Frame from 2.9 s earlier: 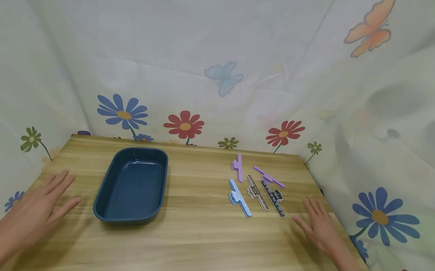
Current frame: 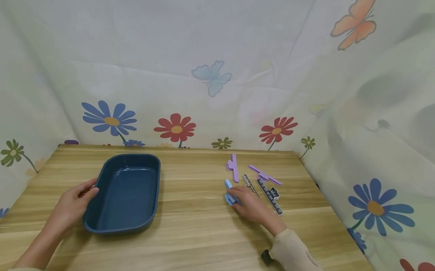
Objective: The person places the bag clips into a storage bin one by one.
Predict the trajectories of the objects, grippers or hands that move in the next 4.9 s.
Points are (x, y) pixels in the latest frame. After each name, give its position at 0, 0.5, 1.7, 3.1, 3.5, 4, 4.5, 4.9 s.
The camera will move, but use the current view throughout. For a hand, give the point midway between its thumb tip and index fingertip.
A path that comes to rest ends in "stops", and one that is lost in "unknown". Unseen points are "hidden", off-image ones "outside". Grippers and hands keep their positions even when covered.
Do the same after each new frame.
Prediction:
light blue bag clip: (232, 196) (232, 195) (234, 196) (236, 189) (234, 188) (223, 186) (210, 184) (200, 183)
right hand: (225, 196) (224, 195) (228, 188) (231, 180) (228, 179) (218, 177) (206, 175) (195, 172)

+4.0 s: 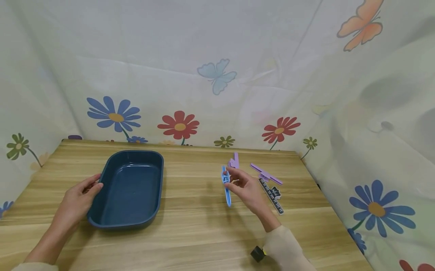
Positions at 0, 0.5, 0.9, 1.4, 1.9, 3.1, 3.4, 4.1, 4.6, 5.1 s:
light blue bag clip: (226, 184) (213, 182) (203, 181) (191, 176) (177, 173) (142, 174) (134, 175) (118, 179) (115, 186) (115, 191)
right hand: (221, 175) (209, 173) (199, 170) (187, 166) (173, 163) (138, 163) (131, 163) (114, 167) (110, 176) (109, 179)

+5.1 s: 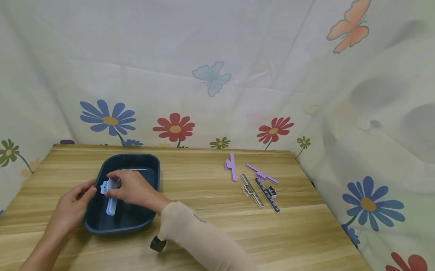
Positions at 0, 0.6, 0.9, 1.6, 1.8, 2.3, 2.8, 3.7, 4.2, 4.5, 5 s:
light blue bag clip: (111, 195) (117, 204) (119, 202) stops
right hand: (105, 183) (104, 187) (104, 188) (107, 181) (114, 178) (128, 172) (143, 170) (176, 166) (194, 167) (205, 168) (223, 168)

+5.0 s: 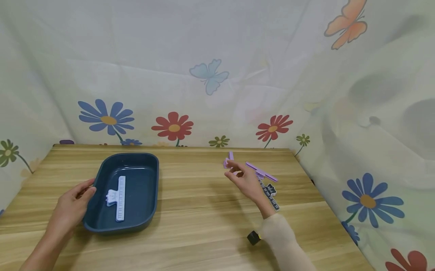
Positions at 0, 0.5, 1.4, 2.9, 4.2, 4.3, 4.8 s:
right hand: (221, 167) (233, 167) (249, 172) (244, 182) (240, 185) stops

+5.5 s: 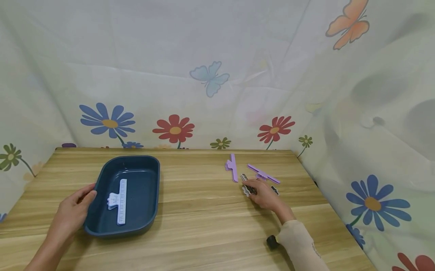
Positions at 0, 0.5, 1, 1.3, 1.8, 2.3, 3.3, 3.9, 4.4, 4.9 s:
white bag clip with dark patterned face: (250, 189) (252, 190) (255, 187) (257, 184) (260, 176) (263, 173) (253, 170) (240, 168) (226, 168) (217, 168)
right hand: (241, 187) (243, 185) (248, 179) (249, 175) (255, 167) (257, 165) (246, 163) (234, 161) (220, 161) (211, 161)

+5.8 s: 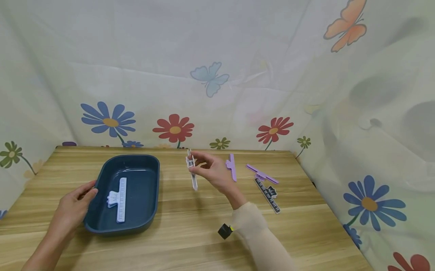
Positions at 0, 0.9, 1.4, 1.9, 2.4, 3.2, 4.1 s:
white bag clip with dark patterned face: (192, 169) (167, 172) (149, 175) (136, 176) (128, 175) (122, 178) (124, 189)
right hand: (187, 161) (161, 164) (145, 166) (133, 167) (125, 165) (118, 168) (121, 181)

